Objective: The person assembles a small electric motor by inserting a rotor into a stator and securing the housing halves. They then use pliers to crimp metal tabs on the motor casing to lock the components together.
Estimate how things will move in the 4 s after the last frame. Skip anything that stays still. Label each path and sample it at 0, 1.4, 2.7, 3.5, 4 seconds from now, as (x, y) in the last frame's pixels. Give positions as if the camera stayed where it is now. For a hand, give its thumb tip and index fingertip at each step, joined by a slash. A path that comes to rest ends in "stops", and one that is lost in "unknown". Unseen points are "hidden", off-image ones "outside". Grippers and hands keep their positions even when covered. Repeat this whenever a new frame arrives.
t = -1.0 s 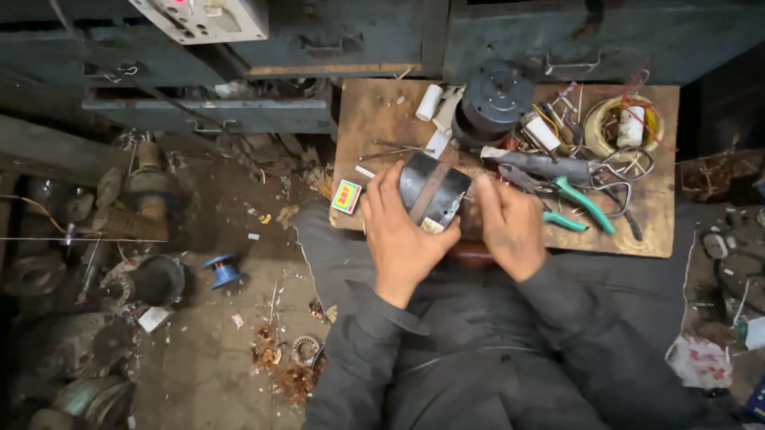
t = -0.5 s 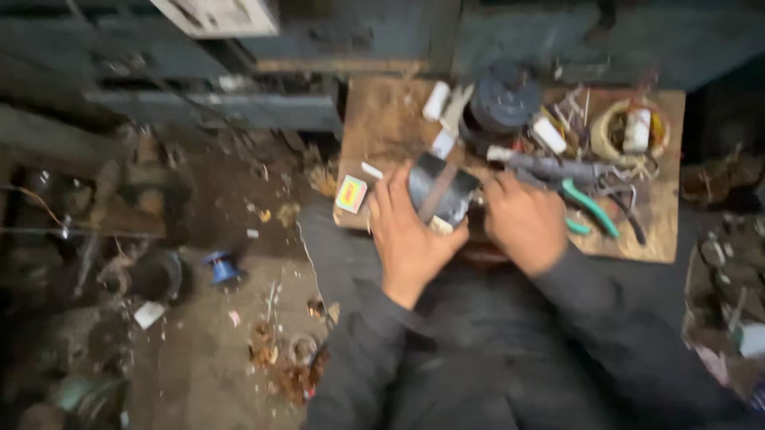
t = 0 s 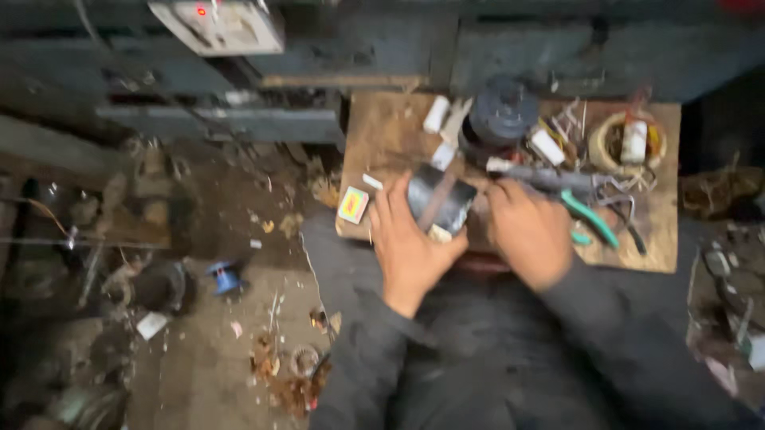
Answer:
right hand: (493, 210)/(492, 188) (488, 209)/(484, 188) (469, 194)/(470, 209) (468, 196)/(468, 202) (464, 188)/(468, 205)

